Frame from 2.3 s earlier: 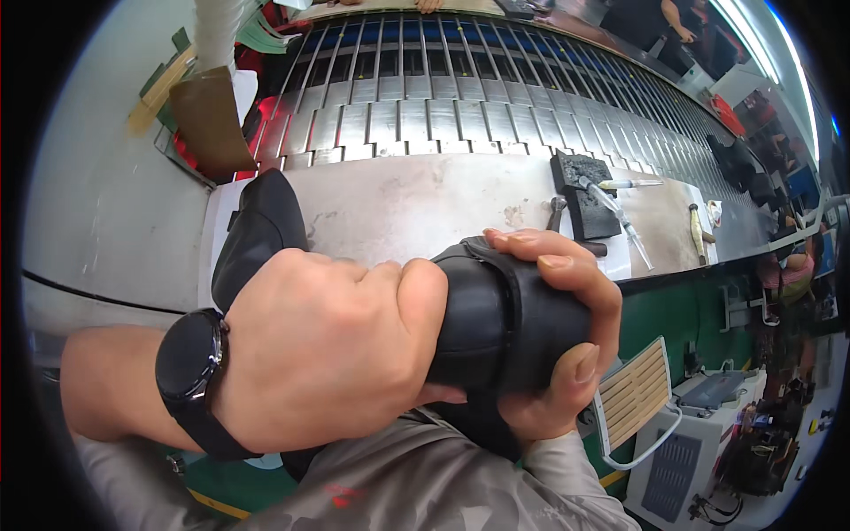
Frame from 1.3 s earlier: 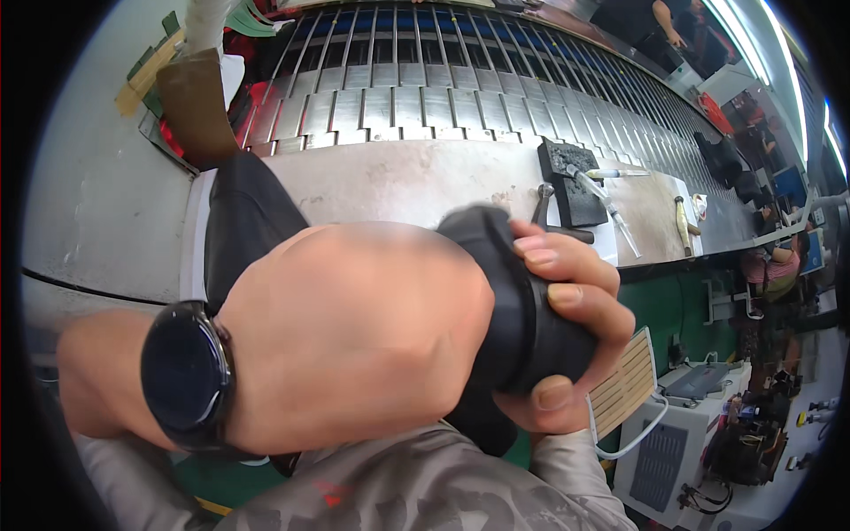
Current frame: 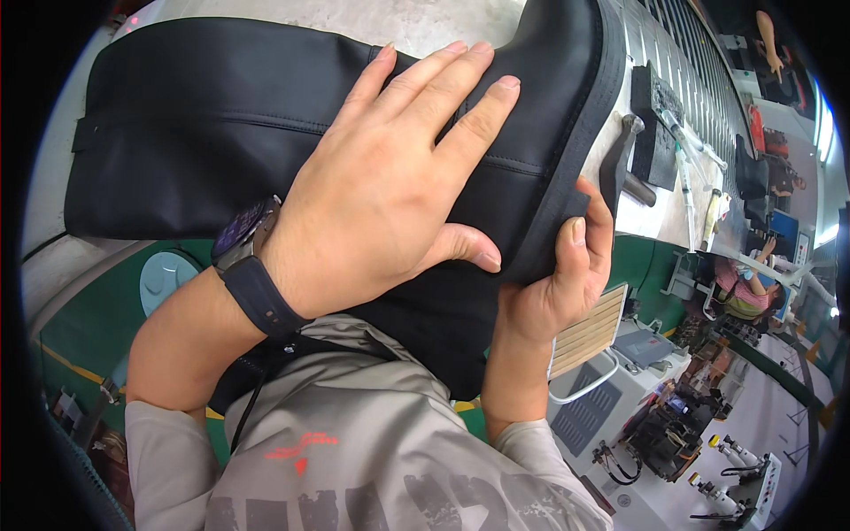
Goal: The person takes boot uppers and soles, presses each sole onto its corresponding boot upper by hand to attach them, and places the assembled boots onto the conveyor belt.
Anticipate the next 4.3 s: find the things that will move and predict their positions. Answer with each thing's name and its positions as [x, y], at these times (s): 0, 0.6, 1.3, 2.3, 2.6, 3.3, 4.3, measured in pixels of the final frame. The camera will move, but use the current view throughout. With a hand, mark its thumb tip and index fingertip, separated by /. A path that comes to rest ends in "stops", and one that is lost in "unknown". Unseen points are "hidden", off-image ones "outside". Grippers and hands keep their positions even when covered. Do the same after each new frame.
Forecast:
tall black boot with sole: [345, 139] [338, 129] [360, 133] [360, 125] [355, 132] [339, 116] [421, 173]
left hand: [472, 255]/[521, 84] [497, 265]/[517, 81] unknown
right hand: [565, 219]/[576, 175] [582, 171]/[585, 184] [568, 129]/[554, 152] [587, 108]/[587, 175] [557, 96]/[588, 134] outside [593, 123]/[565, 169]

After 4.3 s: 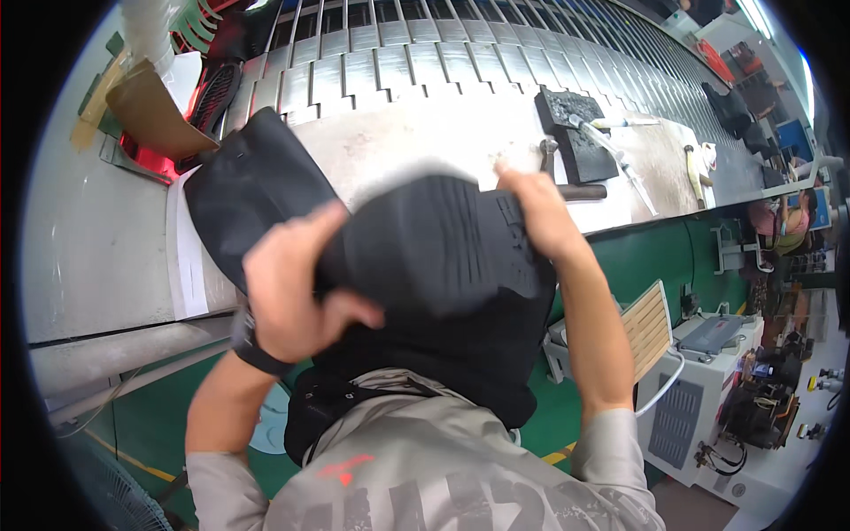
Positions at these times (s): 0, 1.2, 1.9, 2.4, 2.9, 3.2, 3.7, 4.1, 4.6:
tall black boot with sole: [385, 246] [397, 250] [404, 241] [387, 236] [388, 231] [388, 233] [392, 237] [385, 237] [395, 230]
left hand: [368, 264]/[353, 208] [418, 142]/[410, 156] [414, 151]/[405, 150] [436, 341]/[452, 283] [445, 324]/[457, 284] [450, 341]/[468, 275] [449, 335]/[463, 323] [455, 320]/[465, 311] [456, 326]/[468, 297]
right hand: [500, 165]/[503, 207] [436, 116]/[435, 114] [494, 273]/[494, 237] [542, 195]/[501, 185] [469, 181]/[467, 183] [535, 237]/[488, 214] [585, 241]/[508, 178] [543, 243]/[473, 172] [534, 256]/[502, 226]

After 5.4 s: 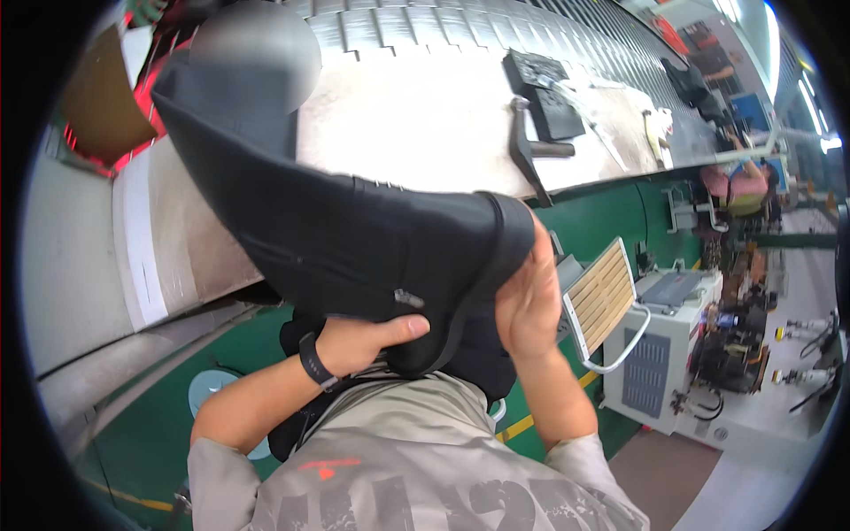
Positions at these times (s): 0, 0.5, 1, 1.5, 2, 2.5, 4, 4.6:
tall black boot with sole: [365, 239] [364, 323] [384, 232] [380, 169] [403, 155] [441, 269] [409, 279] [488, 43]
left hand: [422, 322]/[418, 291] [444, 377]/[442, 273] [311, 290]/[356, 174] [313, 35]/[364, 35] outside/[406, 10] [444, 264]/[428, 208] [398, 160]/[410, 120] [307, 54]/[317, 66]
right hand: [551, 263]/[512, 210] [585, 291]/[541, 231] [518, 440]/[659, 262] [350, 368]/[589, 196] [340, 373]/[547, 194] [377, 352]/[375, 304] [417, 318]/[438, 284] unknown

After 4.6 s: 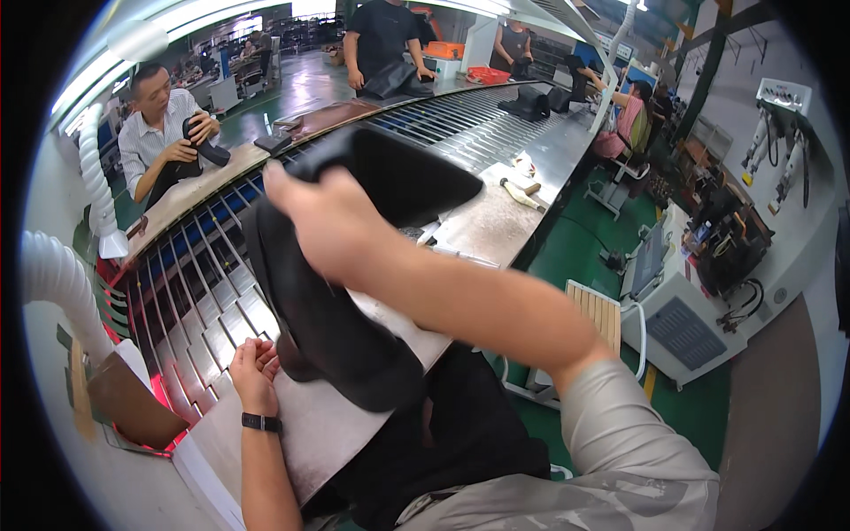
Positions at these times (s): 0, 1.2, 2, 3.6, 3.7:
tall black boot with sole: [339, 285] [272, 262] stops
left hand: [250, 338]/[262, 342] [320, 360]/[314, 346] [234, 342]/[293, 328] [304, 341]/[320, 342] [305, 340]/[321, 341]
right hand: [274, 168]/[283, 214] [326, 354]/[311, 353] [376, 279]/[307, 312] [347, 307]/[325, 331] [345, 310]/[326, 334]

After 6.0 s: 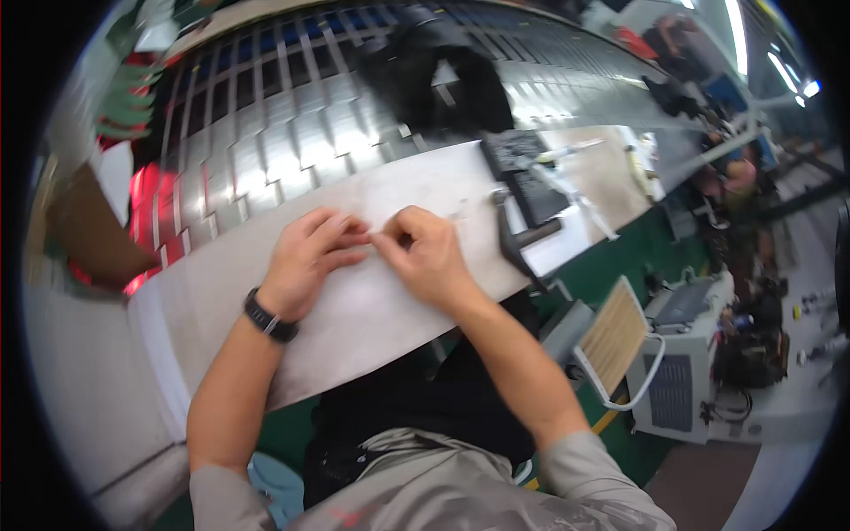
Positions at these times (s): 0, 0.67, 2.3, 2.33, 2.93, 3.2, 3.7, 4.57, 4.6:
black rubber sole: hidden hidden [234, 157] [226, 163] [264, 119] [387, 252] [353, 454] [357, 432] [356, 446]
left hand: [332, 214]/[351, 224] [258, 183]/[255, 180] [238, 173]/[226, 123] [236, 196]/[228, 138] [277, 164]/[247, 88] [394, 304]/[305, 192] [394, 502]/[328, 435] [426, 517]/[346, 457] [384, 501]/[317, 426]
right hand: [362, 251]/[383, 255] [375, 235]/[394, 249] [361, 272]/[378, 274] [361, 268]/[378, 272] [362, 250]/[372, 252] [408, 297]/[400, 237] [461, 441]/[383, 342] [433, 430]/[375, 380] [426, 414]/[371, 354]

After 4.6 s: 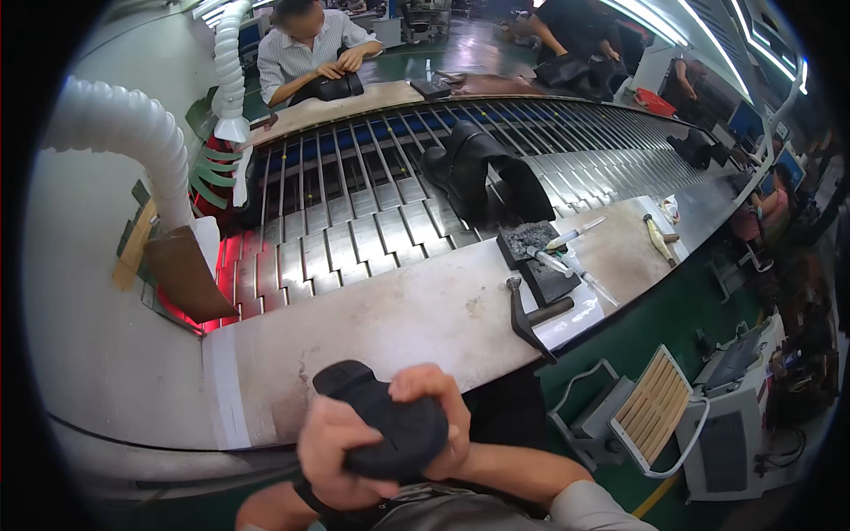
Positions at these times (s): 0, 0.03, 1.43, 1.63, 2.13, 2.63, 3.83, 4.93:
black rubber sole: [381, 418] [377, 418] [358, 340] [358, 340] [358, 340] [358, 340] [358, 340] [371, 363]
black zippered boot upper: [244, 199] [244, 199] [256, 163] [261, 133] [476, 333] [511, 421] [503, 447] [528, 423]
left hand: [412, 484]/[370, 437] [382, 446]/[356, 407] [263, 193]/[232, 186] [274, 167]/[235, 158] [338, 427]/[348, 338] [442, 417]/[475, 415] [500, 460]/[459, 368] [358, 270]/[365, 263]
right hand: [432, 425]/[403, 397] [426, 409]/[402, 377] [434, 371]/[445, 366] [432, 363]/[442, 360] [512, 430]/[492, 378] [546, 459]/[538, 484] [524, 425]/[480, 419] [520, 428]/[487, 434]

